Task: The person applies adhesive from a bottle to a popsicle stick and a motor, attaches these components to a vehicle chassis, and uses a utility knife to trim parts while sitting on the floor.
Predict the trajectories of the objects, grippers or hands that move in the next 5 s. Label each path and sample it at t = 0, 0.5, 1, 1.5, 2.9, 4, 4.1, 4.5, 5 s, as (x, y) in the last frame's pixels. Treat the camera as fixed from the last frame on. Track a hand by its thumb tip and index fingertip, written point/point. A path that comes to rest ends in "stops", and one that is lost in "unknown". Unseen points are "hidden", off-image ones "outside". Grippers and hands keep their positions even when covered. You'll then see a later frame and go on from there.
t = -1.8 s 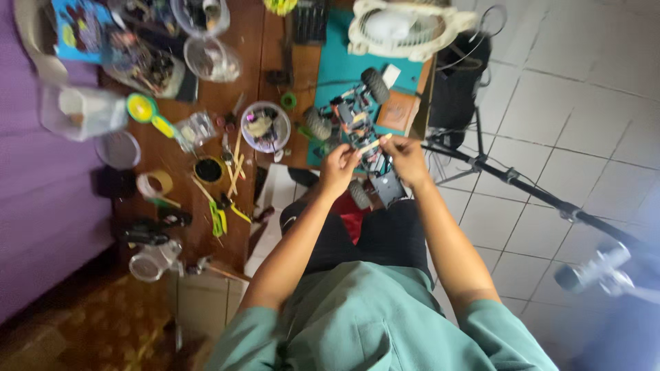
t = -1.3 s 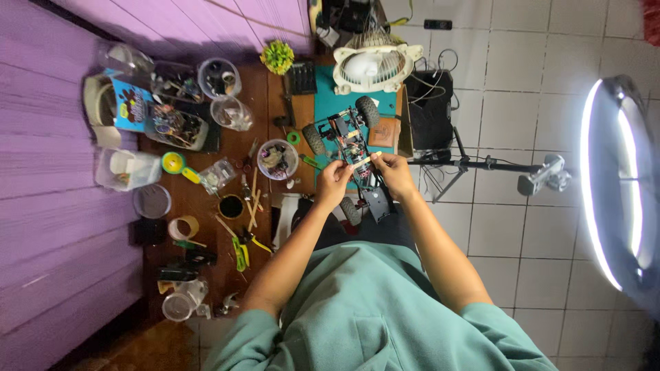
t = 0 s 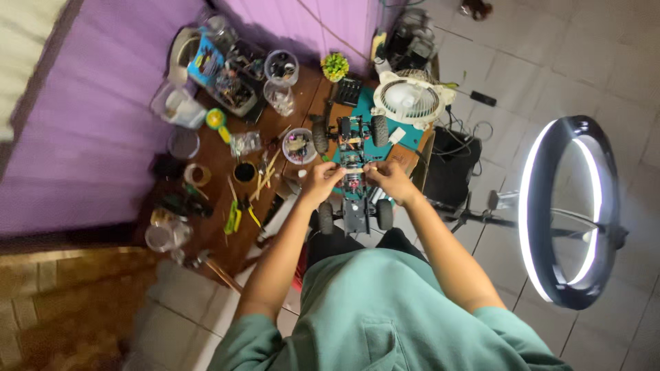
four-wheeled RC car chassis: (353, 173) (366, 222) (352, 233) (301, 233) (332, 300) outside (271, 365) (260, 363) (260, 365)
wooden popsicle stick: (354, 170) (368, 221) (354, 232) (302, 230) hidden hidden hidden (267, 344) (266, 361)
left hand: (344, 169)/(342, 171) (359, 225)/(356, 227) (345, 235)/(342, 239) (292, 234)/(288, 231) (338, 310)/(330, 306) outside/(292, 361) (284, 370)/(289, 358) (275, 369)/(279, 361) outside/(285, 355)
right hand: (366, 169)/(363, 174) (380, 216)/(376, 219) (368, 229)/(364, 229) (315, 230)/(312, 231) (328, 297)/(337, 295) outside outside outside outside

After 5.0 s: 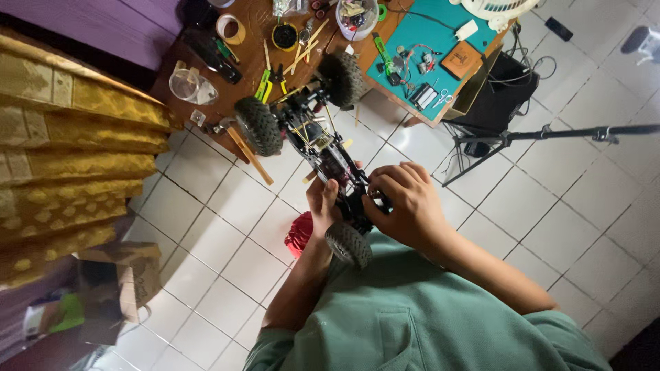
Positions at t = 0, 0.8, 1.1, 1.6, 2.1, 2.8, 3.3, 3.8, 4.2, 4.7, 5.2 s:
four-wheeled RC car chassis: (325, 157) (353, 150) (356, 153) (348, 145) (346, 139) (345, 135) (345, 136) (348, 134) (352, 131) (347, 131) (344, 132)
wooden popsicle stick: (328, 161) (352, 153) (354, 156) (348, 148) (345, 139) (345, 135) (344, 136) (346, 135) stops
left hand: (330, 179)/(346, 164) (354, 167)/(360, 167) (353, 169)/(358, 171) (346, 156)/(351, 157) (344, 147)/(346, 147) (345, 144)/(343, 146) (346, 145)/(343, 146) (345, 143)/(346, 143) (348, 139)/(350, 141) (348, 138)/(349, 135) (349, 138)/(349, 133)
right hand: (365, 196)/(373, 188) (359, 148)/(349, 143) (363, 151)/(354, 145) (354, 148)/(352, 147) (351, 140)/(348, 138) (353, 132)/(347, 132) (355, 135)/(354, 133) (349, 143)/(348, 137) (354, 138)/(353, 135) stops

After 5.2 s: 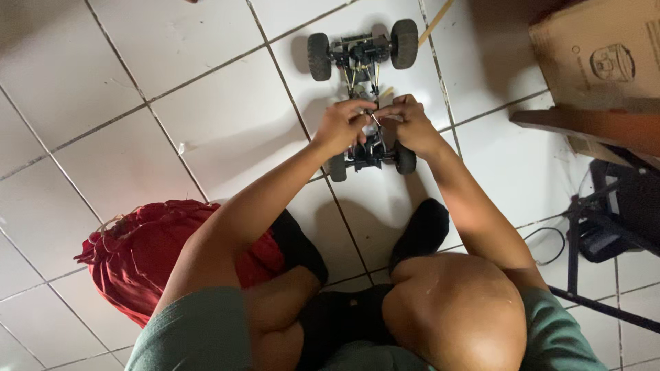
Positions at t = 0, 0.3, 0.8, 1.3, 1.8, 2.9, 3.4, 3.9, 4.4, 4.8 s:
four-wheeled RC car chassis: (363, 101) (360, 103) (362, 105) (375, 106) (379, 108) (376, 110) (374, 112) (372, 114) (377, 115) (378, 113)
wooden popsicle stick: (371, 102) (371, 103) (370, 106) (377, 108) (384, 108) (387, 112) (381, 112) stops
left hand: (368, 120)/(373, 108) (365, 121)/(371, 111) (366, 126)/(370, 120) (374, 126)/(378, 120) (386, 128)/(386, 123) (386, 139)/(388, 131) (385, 138)/(386, 130) (374, 142)/(372, 133) (357, 126)/(359, 126) (361, 125)/(363, 126)
right hand: (382, 121)/(376, 114) (377, 148)/(385, 140) (368, 148)/(375, 141) (391, 154)/(394, 147) (391, 145)/(398, 139) (394, 146)/(400, 139) (402, 96)/(396, 98) (398, 116)/(387, 108) (401, 107)/(394, 107) (402, 105)/(393, 105)

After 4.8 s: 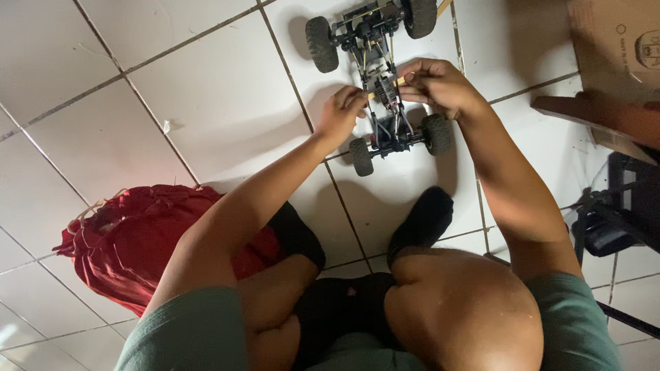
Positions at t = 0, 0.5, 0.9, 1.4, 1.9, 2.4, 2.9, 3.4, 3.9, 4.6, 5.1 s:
right hand: (409, 75)/(400, 75) (410, 77)/(401, 74) (410, 74)/(401, 72) (411, 70)/(403, 72) (411, 70)/(400, 72) (411, 78)/(403, 74) (404, 95)/(401, 83) (402, 97)/(398, 83) (400, 103)/(394, 86) (406, 95)/(403, 81) (405, 91)/(401, 80)

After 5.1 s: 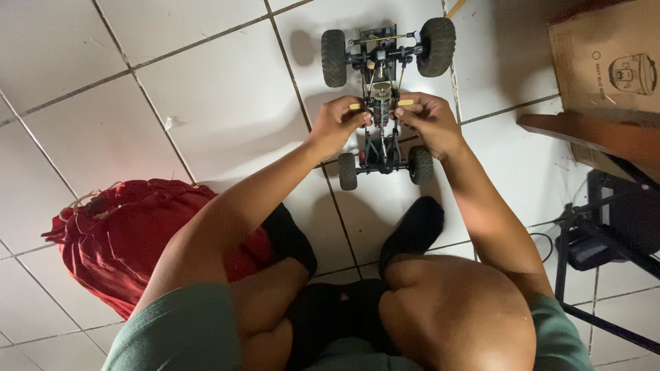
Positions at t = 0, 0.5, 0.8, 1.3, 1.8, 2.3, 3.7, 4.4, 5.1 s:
four-wheeled RC car chassis: (381, 101) (377, 104) (378, 105) (378, 107) (377, 104) (378, 106) (377, 110) (375, 114) (378, 120)
wooden popsicle stick: (382, 104) (378, 106) (379, 107) (379, 109) (378, 106) (378, 107) (377, 112) (375, 117) (377, 122)
left hand: (368, 116)/(369, 111) (366, 114)/(367, 110) (366, 116)/(368, 111) (368, 119)/(369, 115) (367, 116)/(368, 114) (366, 114)/(367, 111) (376, 122)/(371, 113) (372, 125)/(370, 115) (365, 126)/(369, 124)
right hand: (399, 110)/(396, 100) (394, 110)/(390, 100) (394, 112)/(390, 102) (397, 114)/(393, 105) (395, 113)/(387, 102) (394, 113)/(388, 104) (392, 119)/(387, 109) (393, 123)/(387, 116) (394, 130)/(391, 122)

